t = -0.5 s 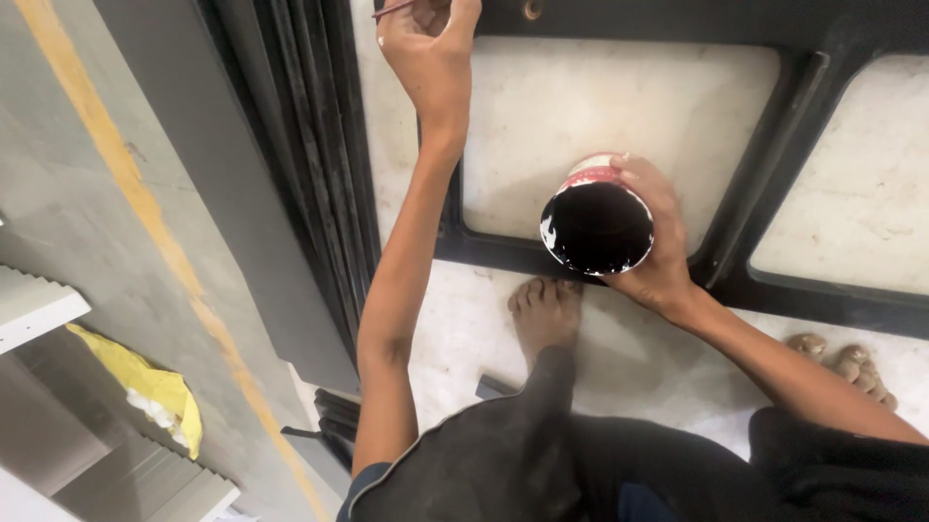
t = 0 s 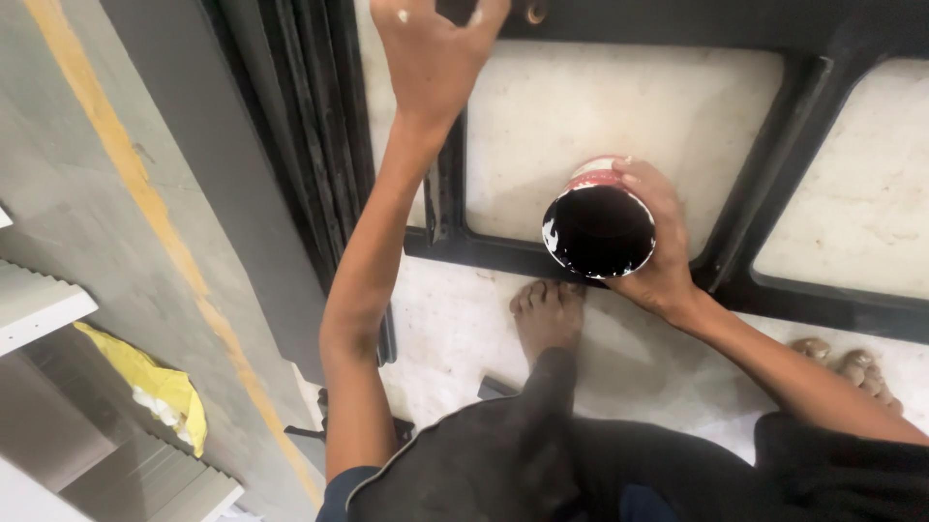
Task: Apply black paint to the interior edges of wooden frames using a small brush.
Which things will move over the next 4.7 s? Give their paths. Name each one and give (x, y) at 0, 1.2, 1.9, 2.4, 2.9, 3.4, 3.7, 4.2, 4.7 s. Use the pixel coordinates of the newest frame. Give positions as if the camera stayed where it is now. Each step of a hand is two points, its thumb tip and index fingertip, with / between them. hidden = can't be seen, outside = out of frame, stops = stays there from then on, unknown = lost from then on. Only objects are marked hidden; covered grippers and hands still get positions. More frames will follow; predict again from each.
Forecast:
small red-handled paintbrush: hidden hidden hidden hidden (557, 228) (541, 244) (458, 166) (442, 70) (445, 58)
left hand: outside outside outside outside (565, 235)/(566, 214) (542, 250)/(539, 225) (473, 173)/(465, 160) (456, 64)/(446, 59) (459, 51)/(449, 49)

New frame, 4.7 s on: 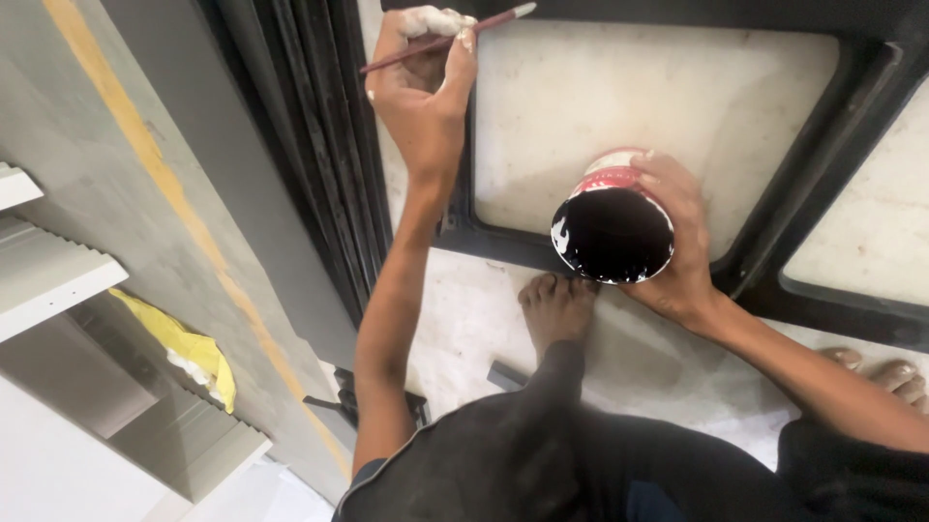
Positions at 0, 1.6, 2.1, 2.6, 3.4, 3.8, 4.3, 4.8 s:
red and white can of black paint: (613, 222) (611, 222) (611, 221) (611, 223) (598, 290) (500, 352) (191, 277) hidden
small red-handled paintbrush: (449, 39) hidden hidden hidden (494, 243) (396, 282) outside hidden
left hand: (464, 30)/(453, 29) outside unknown
right hand: (584, 252)/(643, 180) (585, 253)/(643, 177) (587, 250)/(643, 177) (585, 250)/(642, 179) (563, 301)/(623, 228) (511, 378)/(555, 319) (363, 377)/(342, 336) (671, 121)/(668, 55)

